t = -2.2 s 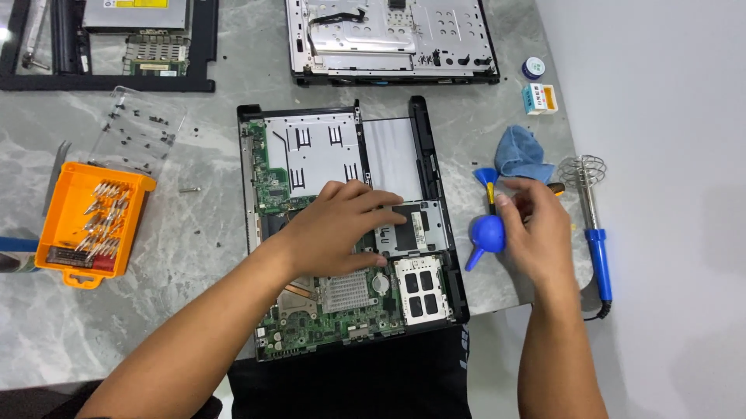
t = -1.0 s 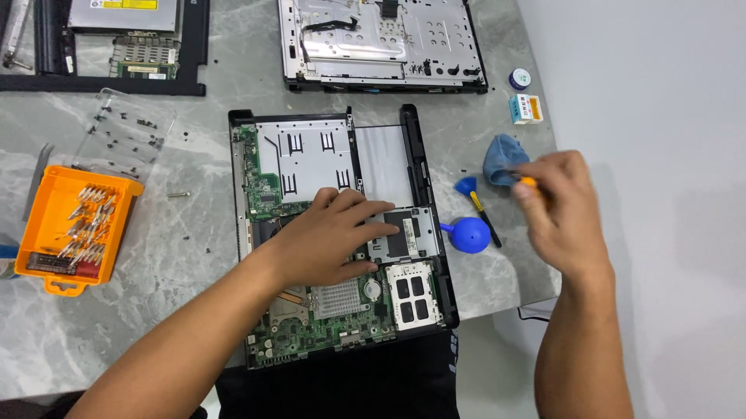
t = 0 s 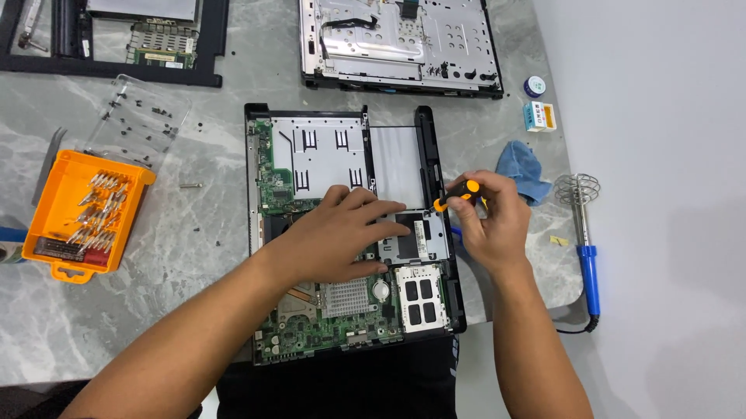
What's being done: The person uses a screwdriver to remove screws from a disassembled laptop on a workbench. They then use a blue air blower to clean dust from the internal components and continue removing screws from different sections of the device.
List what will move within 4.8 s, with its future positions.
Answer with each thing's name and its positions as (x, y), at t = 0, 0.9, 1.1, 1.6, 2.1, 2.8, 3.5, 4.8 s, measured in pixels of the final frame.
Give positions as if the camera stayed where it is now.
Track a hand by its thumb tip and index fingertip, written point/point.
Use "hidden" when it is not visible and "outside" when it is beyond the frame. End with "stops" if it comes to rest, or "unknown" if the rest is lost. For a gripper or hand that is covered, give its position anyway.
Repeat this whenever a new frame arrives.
left hand: (387, 269)/(403, 234) (409, 227)/(423, 202) (436, 212)/(445, 206) (435, 213)/(442, 201) (434, 213)/(436, 205) (431, 211)/(430, 207) (437, 224)/(435, 215) (445, 208)/(441, 198)
right hand: (450, 195)/(470, 174) (449, 205)/(471, 189) (452, 204)/(471, 187) (449, 209)/(464, 198) (451, 208)/(447, 200) (427, 218)/(436, 194) (468, 149)/(457, 208) (462, 180)/(462, 167)

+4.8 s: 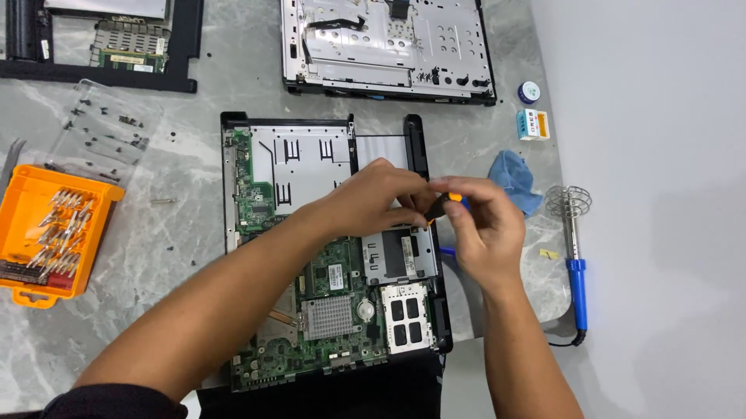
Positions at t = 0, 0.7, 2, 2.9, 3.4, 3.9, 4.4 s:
orange and black screwdriver: (443, 206) (435, 207) (462, 199) (489, 221) (469, 232) (458, 221) (445, 219)
left hand: (429, 226)/(425, 216) (425, 222)/(426, 214) (396, 283)/(413, 220) (395, 290)/(423, 223) (397, 286)/(416, 221) (398, 287)/(400, 232) (399, 286)/(399, 230)
right hand: (446, 202)/(446, 188) (423, 226)/(436, 188) (480, 196)/(491, 182) (475, 218)/(459, 198) (447, 230)/(435, 215) (458, 222)/(483, 215) (437, 218)/(462, 209)

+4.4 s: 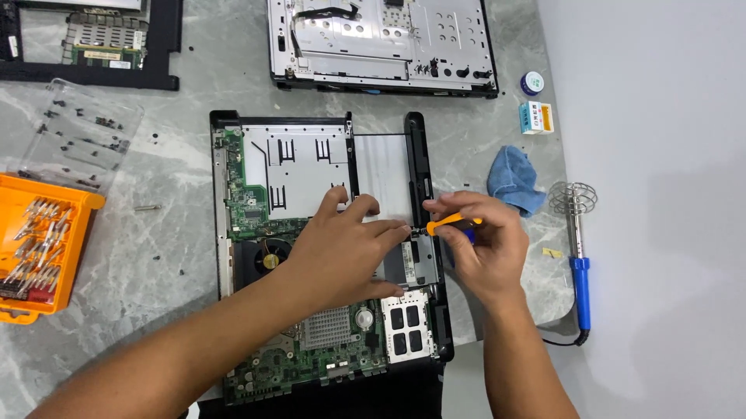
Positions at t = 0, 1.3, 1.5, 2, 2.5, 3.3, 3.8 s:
right hand: (439, 222)/(466, 213) (454, 223)/(456, 206) (450, 228)/(452, 213) (442, 241)/(447, 212) (433, 229)/(459, 205) (452, 224)/(457, 202) (460, 227)/(471, 205)

